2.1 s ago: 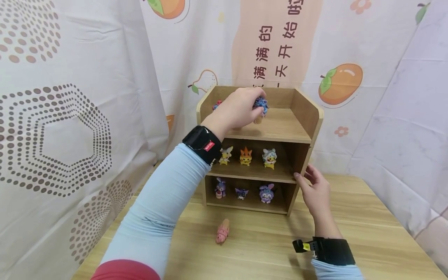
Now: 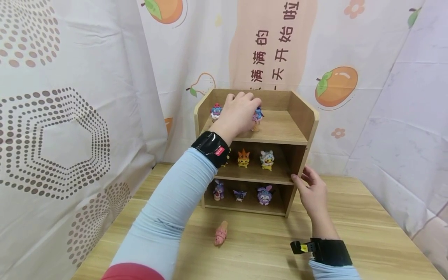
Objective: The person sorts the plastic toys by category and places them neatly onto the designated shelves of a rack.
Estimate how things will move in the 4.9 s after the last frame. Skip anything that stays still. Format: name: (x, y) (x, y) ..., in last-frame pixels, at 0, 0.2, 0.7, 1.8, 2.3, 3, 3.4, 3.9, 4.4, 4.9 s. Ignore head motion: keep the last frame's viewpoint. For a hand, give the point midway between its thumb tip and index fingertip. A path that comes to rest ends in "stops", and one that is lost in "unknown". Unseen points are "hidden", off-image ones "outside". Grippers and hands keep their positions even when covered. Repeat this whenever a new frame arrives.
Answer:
left hand: (262, 113) (263, 112) (264, 112) (260, 122) (254, 155) (244, 196) (237, 217) (230, 229) (224, 241) (221, 240)

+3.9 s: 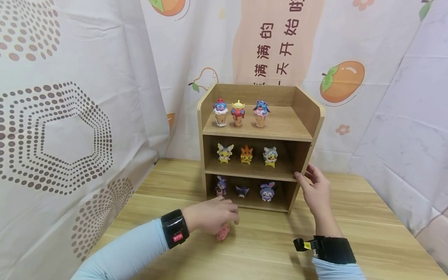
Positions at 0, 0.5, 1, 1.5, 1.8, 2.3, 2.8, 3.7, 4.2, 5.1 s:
pink ice cream cone figurine: (223, 233) (223, 235) (222, 234) (226, 233) (228, 231) (230, 224) (233, 213) (248, 186) (256, 170) (272, 144)
left hand: (233, 226) (227, 237) (224, 236) (231, 238) (232, 237) (234, 230) (241, 219) (258, 190) (264, 172) (280, 144)

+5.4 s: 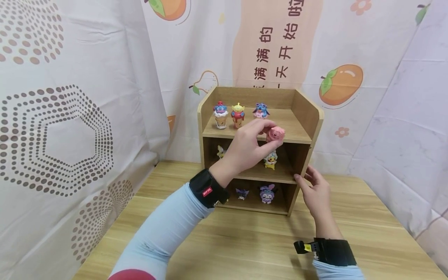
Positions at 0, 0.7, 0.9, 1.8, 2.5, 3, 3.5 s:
pink ice cream cone figurine: (275, 135) (279, 120) (282, 117) (291, 116) (289, 119) (287, 118) (285, 117)
left hand: (283, 135) (288, 119) (290, 116) (300, 115) (296, 117) (292, 114) (289, 110)

